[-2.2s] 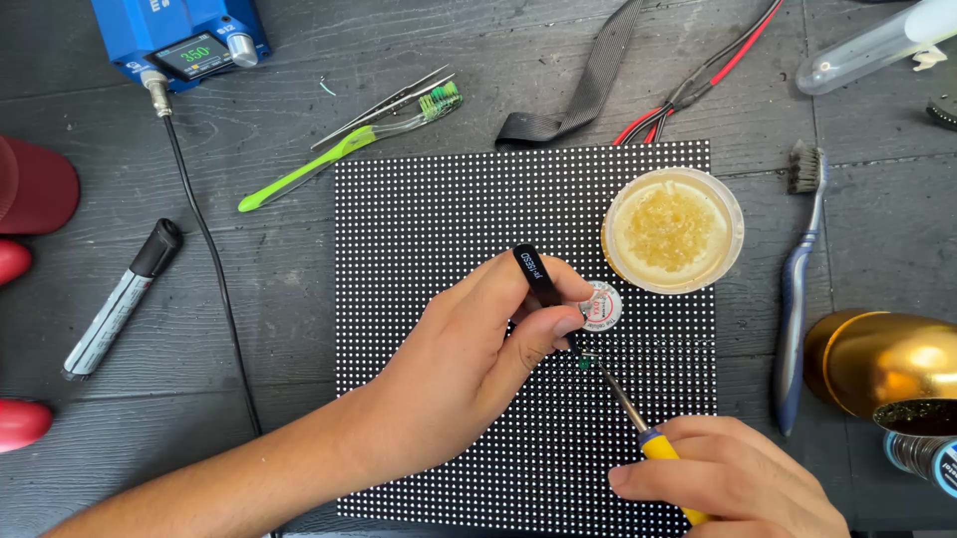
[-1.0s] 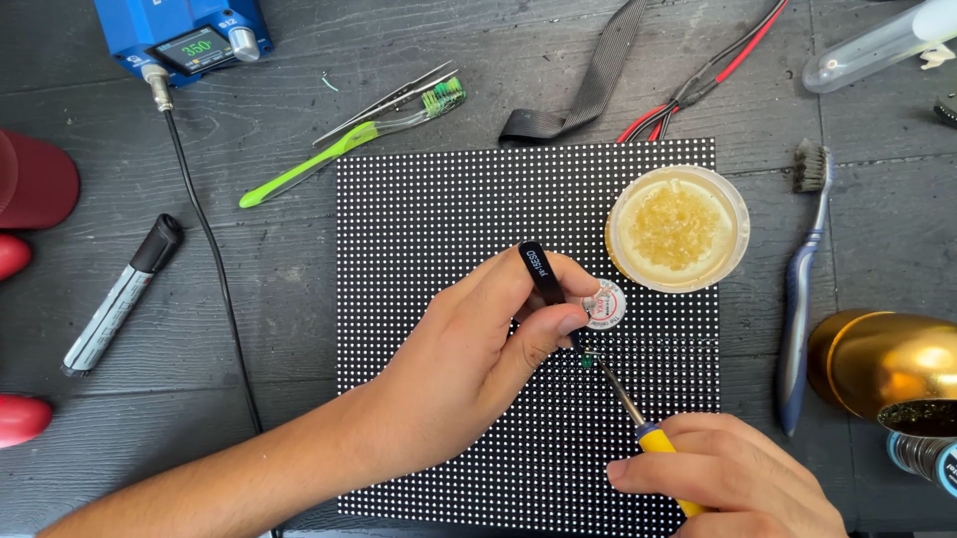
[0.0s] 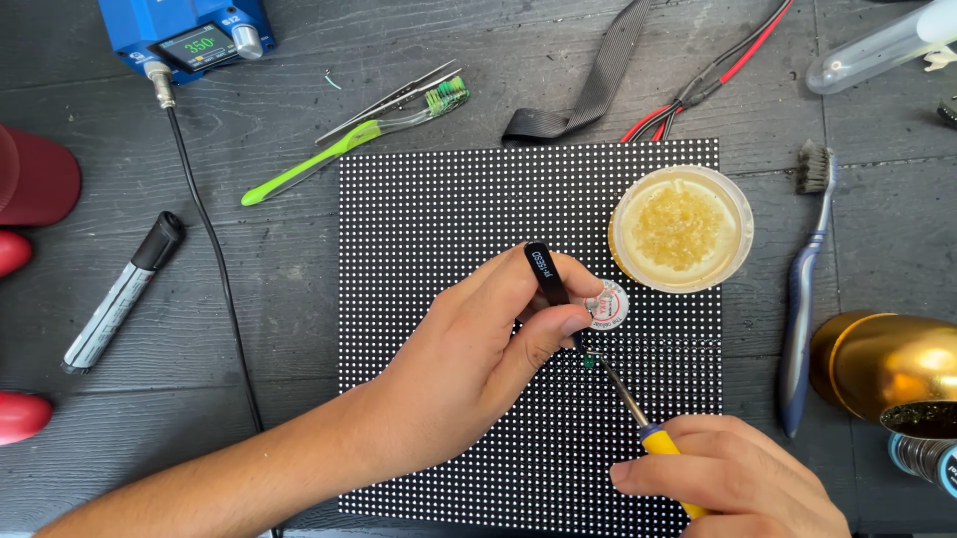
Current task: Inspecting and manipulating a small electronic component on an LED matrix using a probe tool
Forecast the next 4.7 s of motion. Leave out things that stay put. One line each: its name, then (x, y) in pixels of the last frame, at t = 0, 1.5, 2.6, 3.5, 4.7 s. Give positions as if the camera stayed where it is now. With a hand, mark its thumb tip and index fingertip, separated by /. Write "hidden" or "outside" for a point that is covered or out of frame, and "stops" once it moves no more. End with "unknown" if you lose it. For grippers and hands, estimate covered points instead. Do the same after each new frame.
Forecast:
right hand: (690, 501)/(640, 477) (684, 497)/(623, 475) (684, 503)/(629, 477) (657, 523)/(617, 484) (657, 517)/(619, 484)

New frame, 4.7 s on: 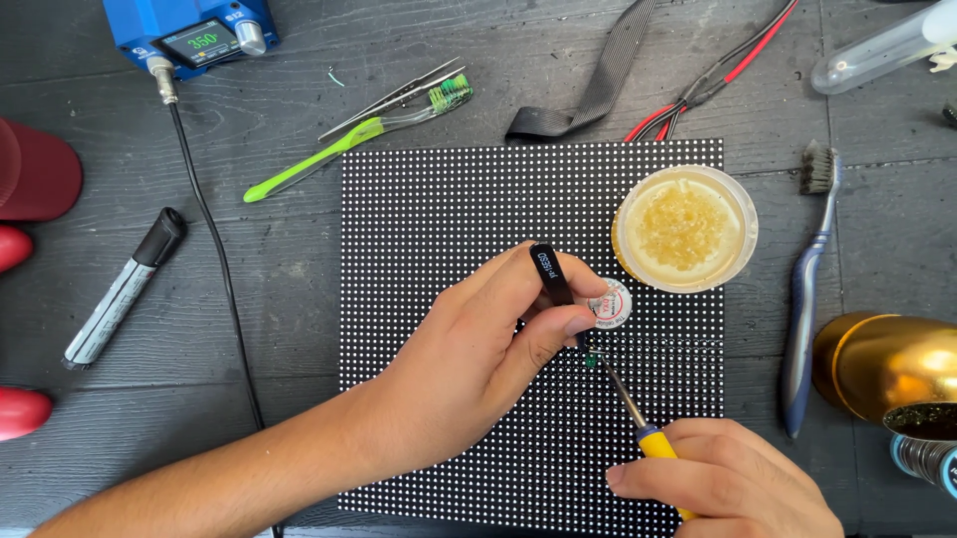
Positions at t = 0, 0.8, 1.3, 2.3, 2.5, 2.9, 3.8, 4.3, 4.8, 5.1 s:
yellow and blue soldering iron: (668, 466) (688, 469) (689, 469) (665, 465) stops
right hand: (655, 515)/(617, 483) (681, 522)/(637, 491) (685, 526)/(639, 491) (662, 533)/(617, 486) (657, 518)/(621, 488) outside/(616, 485) (676, 534)/(622, 483) (651, 518)/(614, 486) (653, 518)/(618, 485) (665, 537)/(615, 488)

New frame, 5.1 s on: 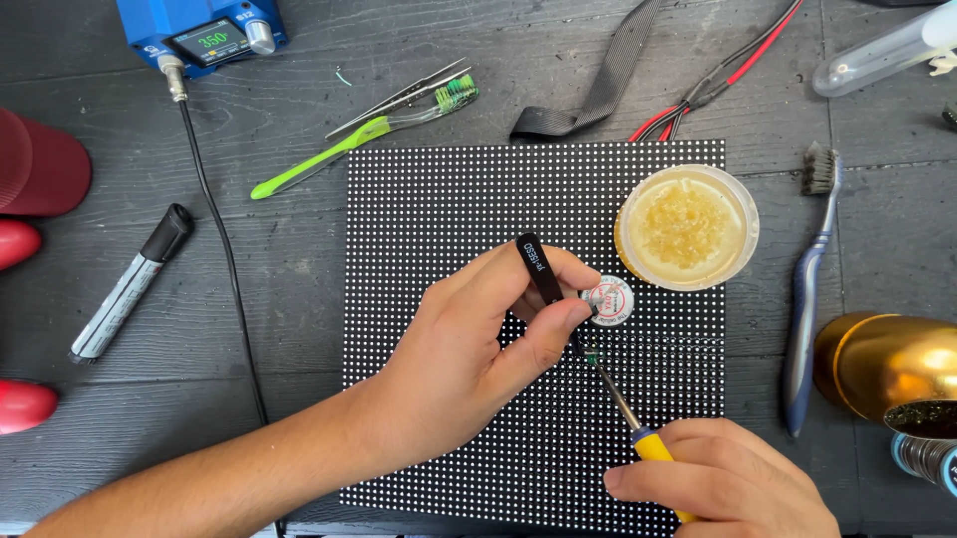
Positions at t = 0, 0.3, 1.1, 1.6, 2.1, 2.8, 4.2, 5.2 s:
black curved tweezers: (550, 291) (538, 289) (438, 269) stops
yellow and blue soldering iron: (664, 466) (681, 493) outside outside (471, 479) (445, 399) (487, 375) (478, 354)
light blue solder wire spool: (929, 456) (929, 456) (929, 456) (929, 456) outside (705, 400) (679, 394) (677, 395)
left hand: (574, 310)/(594, 285) (572, 317)/(582, 280) (570, 469)/(562, 448) outside (413, 532)/(426, 513) (399, 464)/(414, 448) (469, 405)/(500, 389) (459, 380)/(463, 377)
right hand: (665, 533)/(615, 486) outside/(627, 515) outside outside outside (627, 414)/(644, 340) (610, 405)/(618, 333) (611, 397)/(619, 330)

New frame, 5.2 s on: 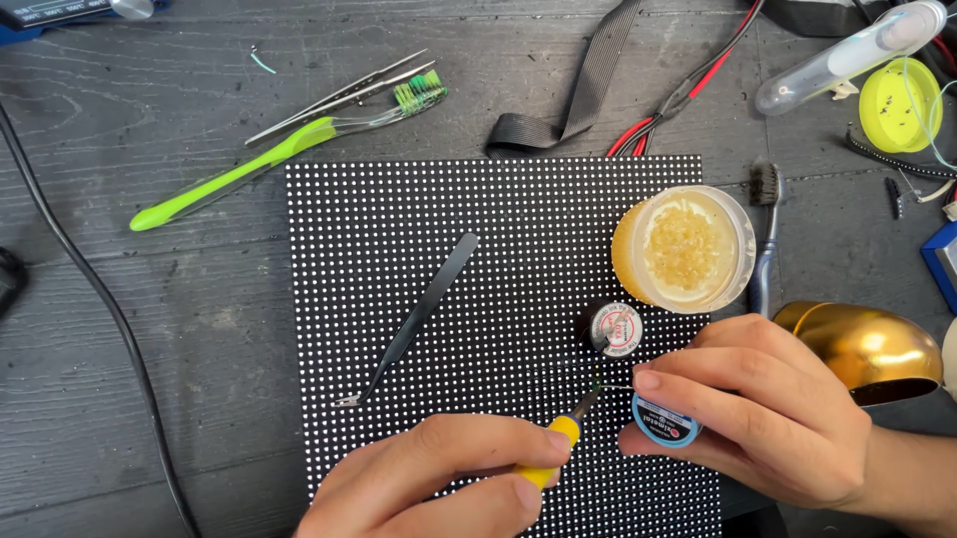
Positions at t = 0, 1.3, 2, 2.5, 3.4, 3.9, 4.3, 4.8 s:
yellow and blue soldering iron: (546, 454) (616, 464) (599, 521) (565, 493) (521, 468) (524, 461) stops
light blue solder wire spool: (667, 415) outside outside (719, 449) (672, 449) stops
left hand: (526, 492)/(537, 492) outside outside outside (507, 537)/(482, 534) (512, 526)/(492, 533) (514, 521)/outside (511, 531)/(491, 537)
right hand: (632, 442)/(648, 376) outside outside (662, 465)/(729, 422) (628, 455)/(678, 435) (626, 451)/(666, 430) (622, 446)/(667, 428) (621, 446)/(666, 427)

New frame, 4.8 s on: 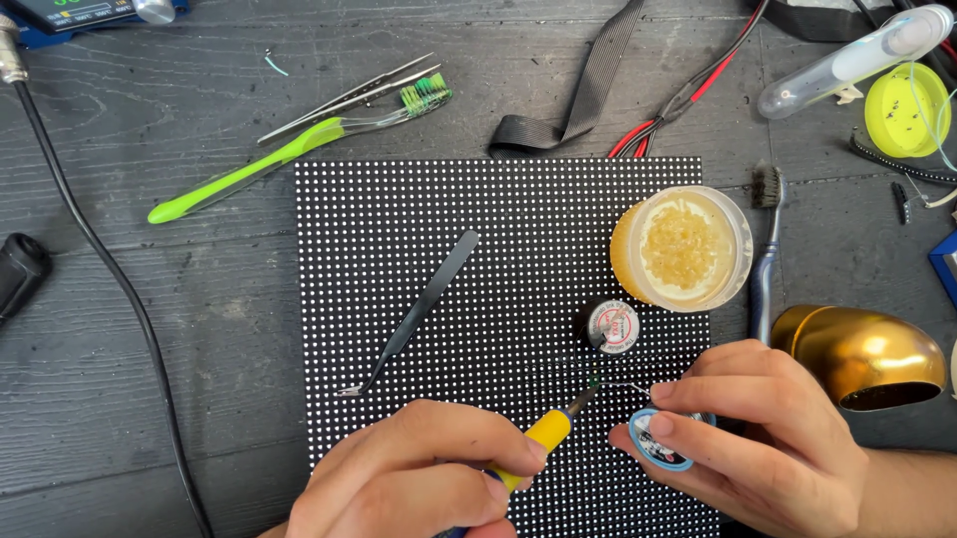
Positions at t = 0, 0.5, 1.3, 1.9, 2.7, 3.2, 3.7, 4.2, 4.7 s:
left hand: (511, 517)/(491, 519) (509, 511)/(485, 520) (515, 512)/(484, 531) (515, 517)/(495, 523) (519, 515)/(499, 529) (519, 516)/(498, 531) (519, 512)/(493, 535) (517, 514)/(496, 537) (507, 501)/outside

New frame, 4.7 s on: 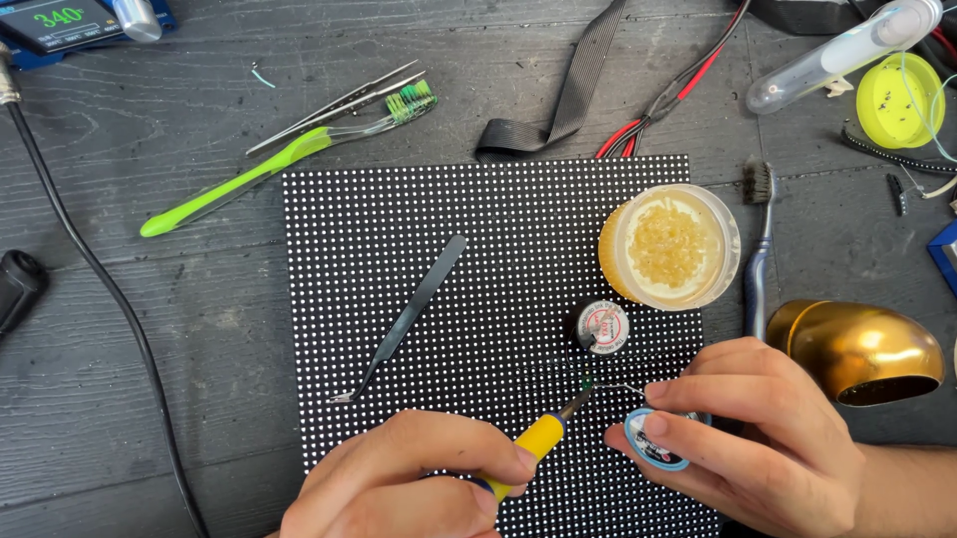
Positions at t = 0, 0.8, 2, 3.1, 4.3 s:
yellow and blue soldering iron: (520, 456) (521, 455) (547, 457) stops
light blue solder wire spool: (661, 438) (661, 436) (678, 433) (679, 429) (676, 424)
left hand: (492, 506)/outside (492, 506)/outside (509, 508)/(500, 514) (515, 520)/(505, 513) (507, 517)/(511, 505)
right hand: (618, 445)/(657, 423) (618, 443)/(654, 423) (637, 440)/(669, 418) stops

